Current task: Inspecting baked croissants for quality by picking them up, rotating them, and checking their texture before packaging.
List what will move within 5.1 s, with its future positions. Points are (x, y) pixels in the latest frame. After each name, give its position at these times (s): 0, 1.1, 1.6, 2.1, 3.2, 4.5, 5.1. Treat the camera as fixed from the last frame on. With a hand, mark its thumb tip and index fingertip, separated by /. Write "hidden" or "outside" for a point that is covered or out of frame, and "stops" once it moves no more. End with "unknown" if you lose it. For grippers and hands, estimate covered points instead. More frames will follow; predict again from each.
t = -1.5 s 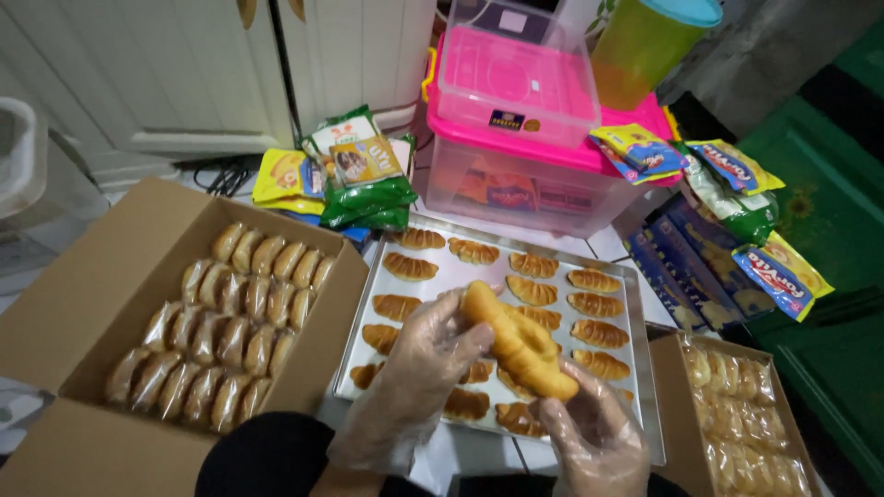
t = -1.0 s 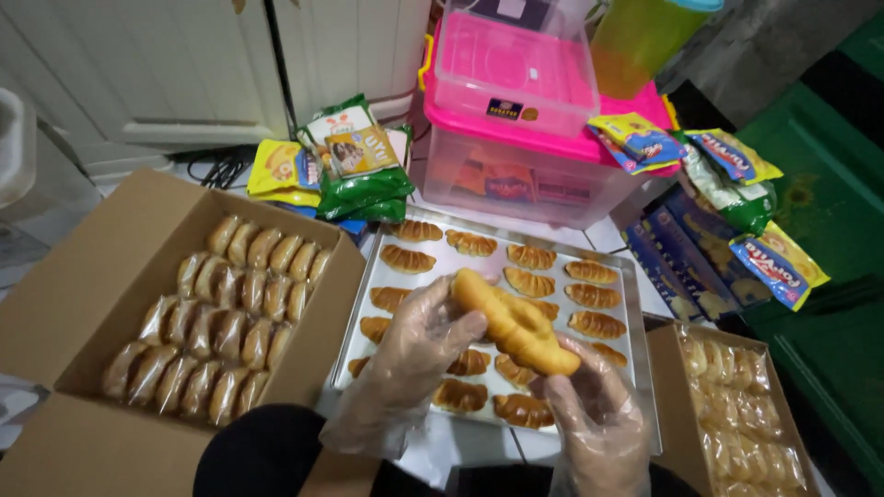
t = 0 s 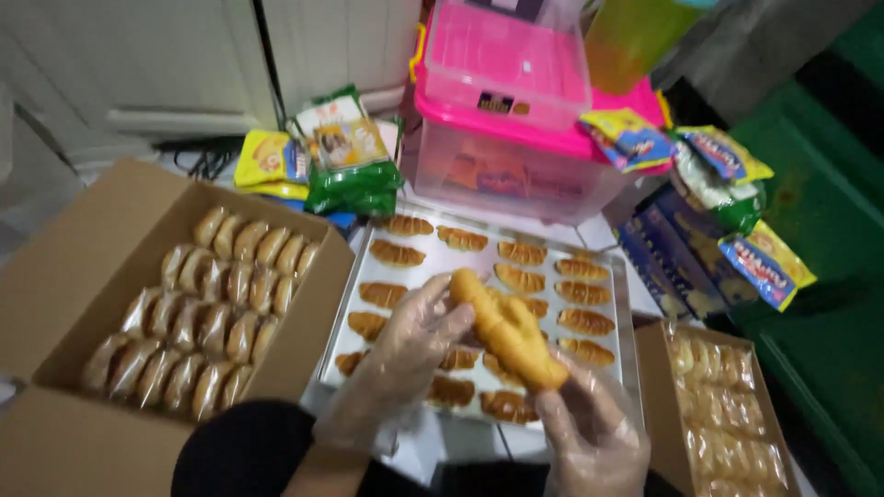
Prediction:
golden baked croissant: (508, 331) (501, 352) (507, 346) (519, 348) (500, 342) (498, 345) (487, 355)
left hand: (472, 315)/(488, 286) (480, 314)/(511, 293) (472, 313)/(492, 282) (472, 329)/(487, 288) (465, 316)/(484, 265) (470, 337)/(482, 276) (466, 328)/(483, 275)
right hand: (542, 401)/(556, 365) (497, 432)/(526, 382) (525, 358)/(528, 348) (520, 415)/(519, 332) (520, 417)/(541, 374) (564, 394)/(520, 355) (467, 346)/(469, 306)

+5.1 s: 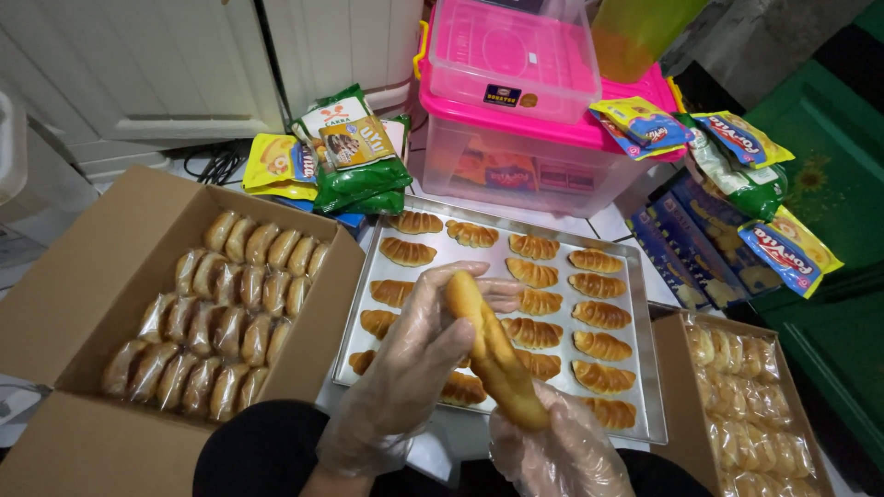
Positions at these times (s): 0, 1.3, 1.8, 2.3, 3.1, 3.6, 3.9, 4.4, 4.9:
golden baked croissant: (496, 351) (484, 331) (488, 333) (490, 337) (481, 358) (479, 361) (481, 363) (482, 368) (481, 376)
left hand: (472, 326)/(489, 270) (473, 332)/(483, 285) (477, 334)/(478, 256) (475, 328)/(473, 251) (458, 298)/(485, 280) (457, 295)/(498, 297) (515, 357)/(502, 297) (491, 320)/(503, 302) (497, 345)/(499, 306)
right hand: (476, 342)/(477, 300) (513, 388)/(480, 388) (542, 387)/(503, 372) (524, 396)/(503, 364) (478, 446)/(504, 365) (461, 452)/(499, 361) (460, 452)/(500, 363) (462, 458)/(501, 358) (453, 461)/(501, 362)

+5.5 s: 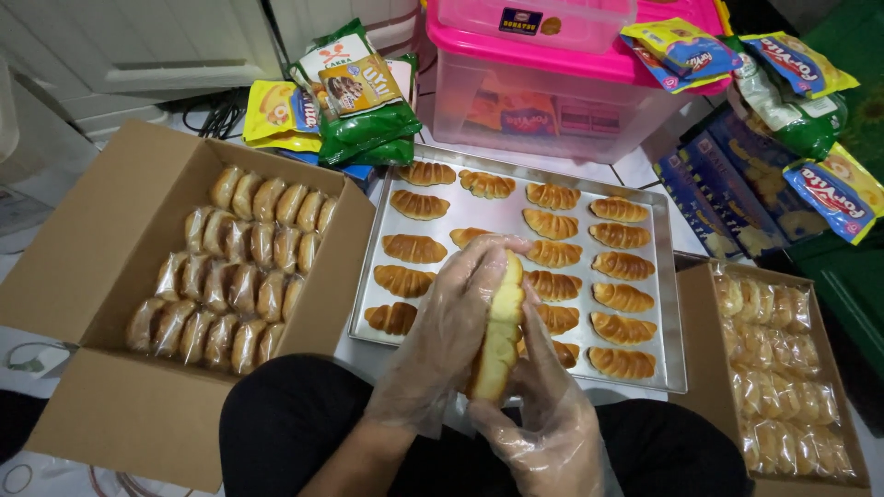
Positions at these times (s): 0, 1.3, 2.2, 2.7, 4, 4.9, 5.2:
golden baked croissant: (501, 327) (505, 288) (527, 295) (512, 302) (518, 302) stops
left hand: (498, 258)/(535, 249) (492, 269)/(500, 212) (505, 262)/(526, 219) (499, 249)/(533, 219) (506, 259)/(536, 228) (509, 261)/(540, 241) (507, 261)/(536, 241)
right hand: (470, 423)/(521, 302) (519, 357)/(549, 295) (508, 366)/(554, 318) (482, 380)/(536, 327) (488, 376)/(542, 302) (494, 367)/(550, 306) (495, 364)/(549, 306)

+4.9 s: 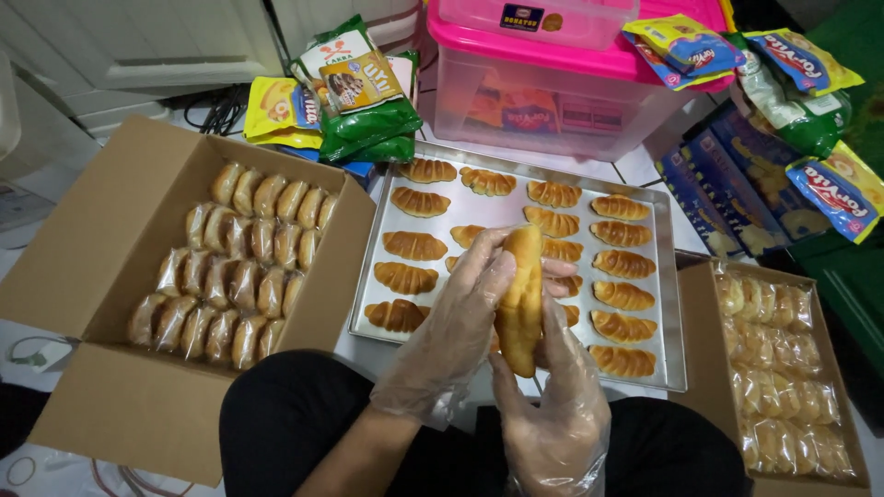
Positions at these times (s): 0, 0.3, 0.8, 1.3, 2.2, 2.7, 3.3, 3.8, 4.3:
golden baked croissant: (519, 301) (519, 299) (523, 296) (541, 297) (551, 301) (541, 291) (534, 294) (527, 296) (525, 304)
left hand: (508, 259)/(540, 239) (507, 259)/(536, 239) (503, 261)/(533, 237) (505, 276)/(525, 229) (515, 328)/(521, 266) (519, 307)/(522, 267) (511, 287)/(518, 272) (502, 274)/(520, 252) (509, 272)/(518, 239)
right hand: (493, 366)/(549, 304) (494, 362)/(549, 305) (504, 362)/(546, 303) (541, 358)/(578, 322) (584, 350)/(599, 307) (595, 339)/(584, 299) (586, 347)/(570, 304) (562, 370)/(557, 311) (546, 384)/(555, 307)

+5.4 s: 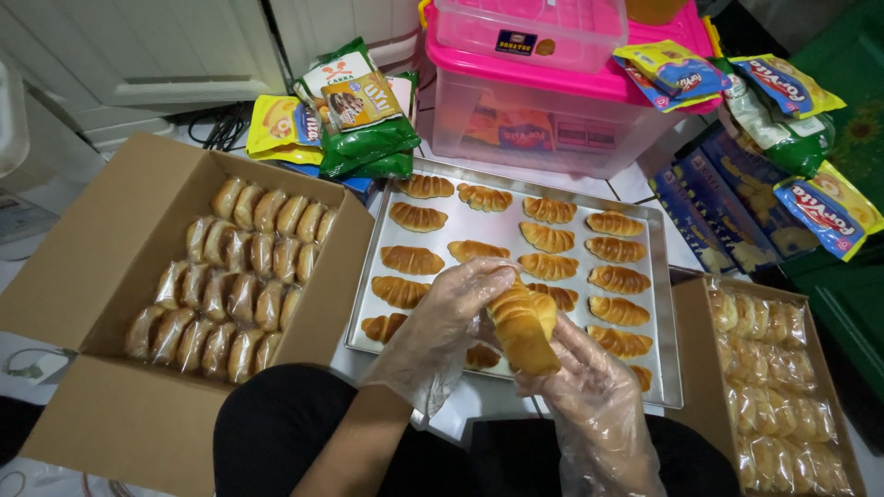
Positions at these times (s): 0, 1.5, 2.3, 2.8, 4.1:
golden baked croissant: (522, 323) (511, 304) (520, 303) (526, 305) (534, 321)
left hand: (506, 278)/(525, 272) (496, 288)/(491, 232) (506, 318)/(505, 270) (510, 316)/(505, 273) (506, 300)/(520, 265)
right hand: (544, 385)/(551, 318) (557, 392)/(521, 335) (548, 355)/(528, 331) (560, 354)/(534, 333) (533, 370)/(561, 330)

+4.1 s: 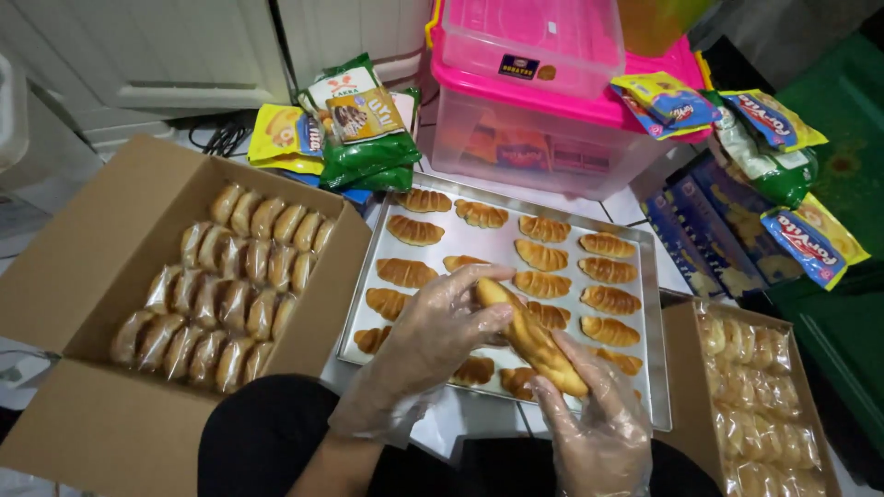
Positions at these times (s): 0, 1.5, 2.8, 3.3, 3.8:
golden baked croissant: (532, 337) (526, 342) (527, 327) (521, 329) (517, 322)
left hand: (505, 316)/(519, 282) (514, 323)/(523, 293) (502, 332)/(515, 280) (495, 331)/(505, 278) (494, 320)/(499, 270)
right hand: (530, 386)/(558, 346) (539, 384)/(546, 342) (555, 378)/(538, 336) (533, 389)/(559, 323) (536, 368)/(545, 327)

